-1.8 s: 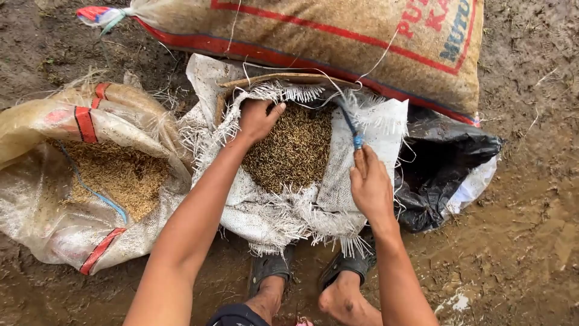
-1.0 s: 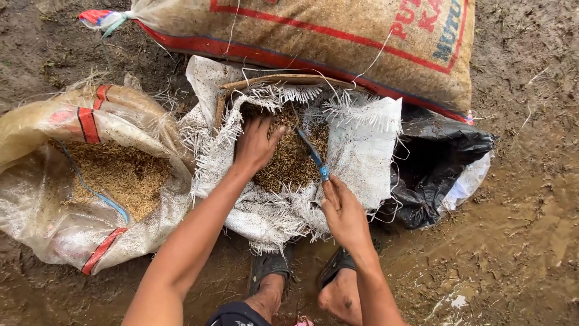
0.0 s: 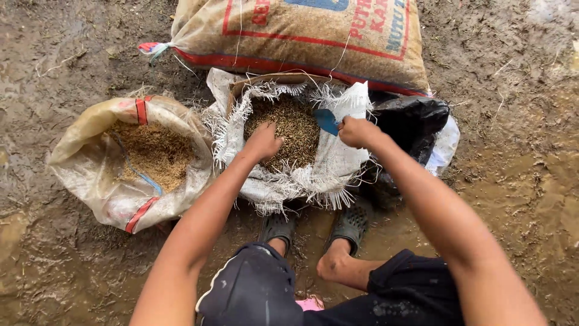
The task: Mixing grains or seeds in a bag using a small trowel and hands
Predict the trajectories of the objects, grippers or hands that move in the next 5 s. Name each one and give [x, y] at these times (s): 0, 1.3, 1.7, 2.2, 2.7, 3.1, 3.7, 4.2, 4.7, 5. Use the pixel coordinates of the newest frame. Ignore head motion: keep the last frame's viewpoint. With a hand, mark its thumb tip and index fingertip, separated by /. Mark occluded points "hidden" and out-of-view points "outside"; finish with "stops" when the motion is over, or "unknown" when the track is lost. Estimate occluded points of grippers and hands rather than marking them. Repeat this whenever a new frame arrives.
blue trowel with wooden handle: [333, 126] [329, 163] [328, 162] [317, 174] [348, 161] [332, 159] [331, 161] [335, 172] [329, 165] [338, 165]
dark grain mixture: [288, 131] [301, 145] [301, 143] [301, 143] [307, 148] [303, 147] [304, 143] [299, 140] [302, 142] [303, 144]
left hand: [284, 141]/[276, 126] [291, 146]/[269, 132] [298, 134]/[276, 123] [285, 156]/[264, 143] [302, 129]/[282, 113] [306, 115]/[302, 125] [296, 126]/[289, 120] [301, 154]/[267, 148] [282, 119]/[280, 122] [287, 130]/[281, 141]
right hand: [338, 126]/[345, 129] [335, 195]/[338, 178] [322, 195]/[332, 174] [326, 203]/[327, 181] [343, 192]/[355, 171] [333, 190]/[341, 170] [328, 194]/[337, 173] [332, 201]/[340, 182] [328, 197]/[337, 176] [332, 193]/[343, 175]

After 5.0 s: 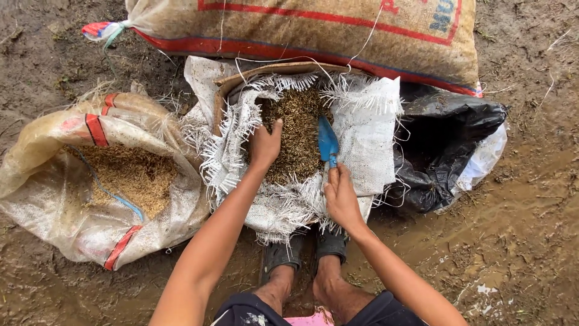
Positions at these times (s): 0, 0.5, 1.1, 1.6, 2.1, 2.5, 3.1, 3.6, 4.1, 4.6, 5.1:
blue trowel with wooden handle: [331, 154] [323, 152] [326, 136] [328, 130] [325, 136] [323, 122] [317, 135] [333, 142] [341, 150] [327, 142] [312, 157]
left hand: [278, 121]/[273, 133] [272, 115]/[277, 122] [289, 88]/[283, 98] [304, 100]/[287, 106] [269, 84]/[265, 95] [260, 74]/[266, 86] [266, 86]/[268, 97] [290, 105]/[287, 103] [279, 120]/[263, 114] [282, 109]/[276, 106] [268, 121]/[259, 127]
right hand: [326, 183]/[338, 164] [325, 183]/[335, 161] [325, 167]/[333, 142] [323, 159]/[332, 137] [329, 173]/[336, 147] [321, 155]/[329, 130] [326, 168]/[327, 144] [330, 173]/[342, 153] [334, 185]/[350, 164] [325, 176]/[339, 156] [320, 190]/[322, 165]

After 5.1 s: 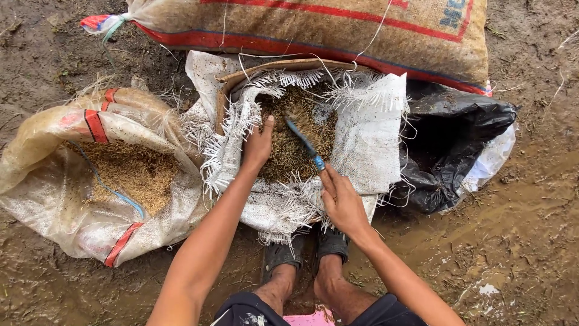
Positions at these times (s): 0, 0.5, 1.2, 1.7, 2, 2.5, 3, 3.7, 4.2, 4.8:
blue trowel with wooden handle: [316, 158] [315, 177] [311, 167] [335, 158] [334, 180] [326, 165] [319, 167] [333, 154] [323, 151] [309, 160]
dark grain mixture: [295, 136] [299, 133] [297, 132] [297, 132] [300, 134] [297, 131] [297, 127] [300, 129] [301, 125] [304, 124]
left hand: [271, 121]/[263, 127] [264, 115]/[263, 116] [255, 120]/[257, 134] [266, 116]/[266, 115] [266, 118]/[267, 116] [264, 119]/[265, 118] [262, 116]/[264, 118] [292, 125]/[268, 116] [291, 116]/[281, 107] [281, 113]/[284, 98]
right hand: [323, 192]/[326, 167] [337, 197]/[334, 178] [329, 188]/[325, 171] [356, 179]/[353, 161] [357, 191]/[352, 177] [341, 183]/[338, 164] [335, 183]/[334, 167] [320, 184]/[336, 167] [318, 181]/[327, 163] [319, 181]/[314, 167]

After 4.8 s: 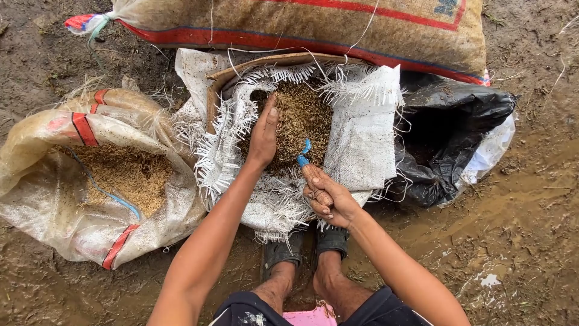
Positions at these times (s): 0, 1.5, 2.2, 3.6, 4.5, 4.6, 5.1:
blue trowel with wooden handle: [304, 158] [326, 153] [324, 137] [343, 137] [318, 143] [317, 143] [318, 149]
dark grain mixture: [297, 122] [287, 130] [293, 130] [287, 126] [287, 122] [286, 122] [293, 121]
left hand: [272, 111]/[276, 96] [281, 96]/[271, 102] [288, 103]/[266, 99] [324, 181]/[320, 181] [278, 137]/[254, 123] [272, 130]/[253, 122] [281, 115]/[263, 107]
right hand: [314, 179]/[309, 165] [355, 175]/[337, 188] [315, 173]/[329, 147] [335, 179]/[349, 151] [314, 179]/[322, 148] [314, 178]/[323, 147] [300, 184]/[322, 154]

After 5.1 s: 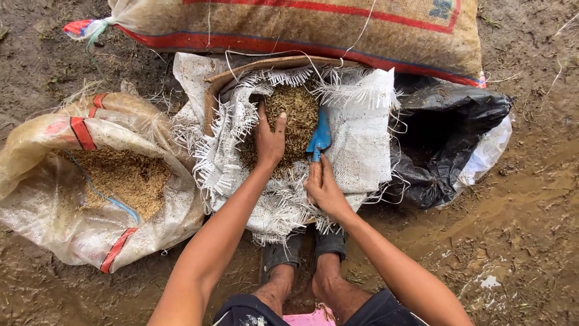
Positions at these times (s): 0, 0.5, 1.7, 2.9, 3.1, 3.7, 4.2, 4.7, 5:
blue trowel with wooden handle: [318, 150] [309, 152] [332, 138] [317, 136] [319, 117] [310, 158] [321, 154] [316, 148] [313, 151]
dark grain mixture: [292, 122] [289, 123] [290, 130] [279, 133] [278, 131] [277, 137] [287, 130] [294, 127] [288, 126]
left hand: [280, 117]/[263, 108] [267, 114]/[266, 106] [267, 90]/[260, 98] [249, 72]/[251, 80] [257, 81]/[252, 75] [258, 82]/[257, 84] [279, 122]/[256, 108] [281, 115]/[285, 101] [266, 136]/[272, 135]
right hand: [300, 186]/[321, 155] [303, 189]/[313, 154] [326, 172]/[339, 145] [326, 172]/[326, 146] [321, 151]/[327, 125] [317, 190]/[317, 163] [317, 182]/[331, 164] [320, 170]/[321, 154] [315, 178]/[322, 154]

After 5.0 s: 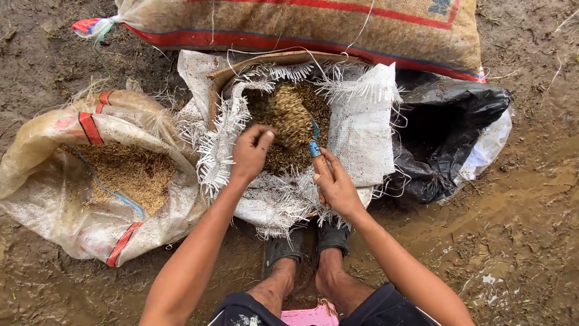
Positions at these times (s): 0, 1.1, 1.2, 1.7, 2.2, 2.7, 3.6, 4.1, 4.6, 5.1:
blue trowel with wooden handle: [314, 147] [336, 146] [333, 149] [311, 151] [308, 154] [336, 139] [312, 153] [303, 162] [317, 153] [328, 140]
left hand: [268, 132]/[274, 132] [275, 127]/[255, 109] [275, 131]/[256, 120] [286, 119]/[269, 116] [263, 108]/[255, 109] [282, 107]/[283, 111] [286, 120]/[264, 109] [268, 111]/[262, 101] [279, 97]/[264, 99] [274, 103]/[283, 112]
right hand: [316, 173]/[323, 150] [330, 181]/[342, 157] [327, 178]/[340, 158] [317, 171]/[316, 159] [332, 163]/[323, 179] [332, 171]/[345, 152] [308, 193]/[318, 164] [311, 184]/[305, 167] [342, 169]/[324, 176] [320, 178]/[331, 149]

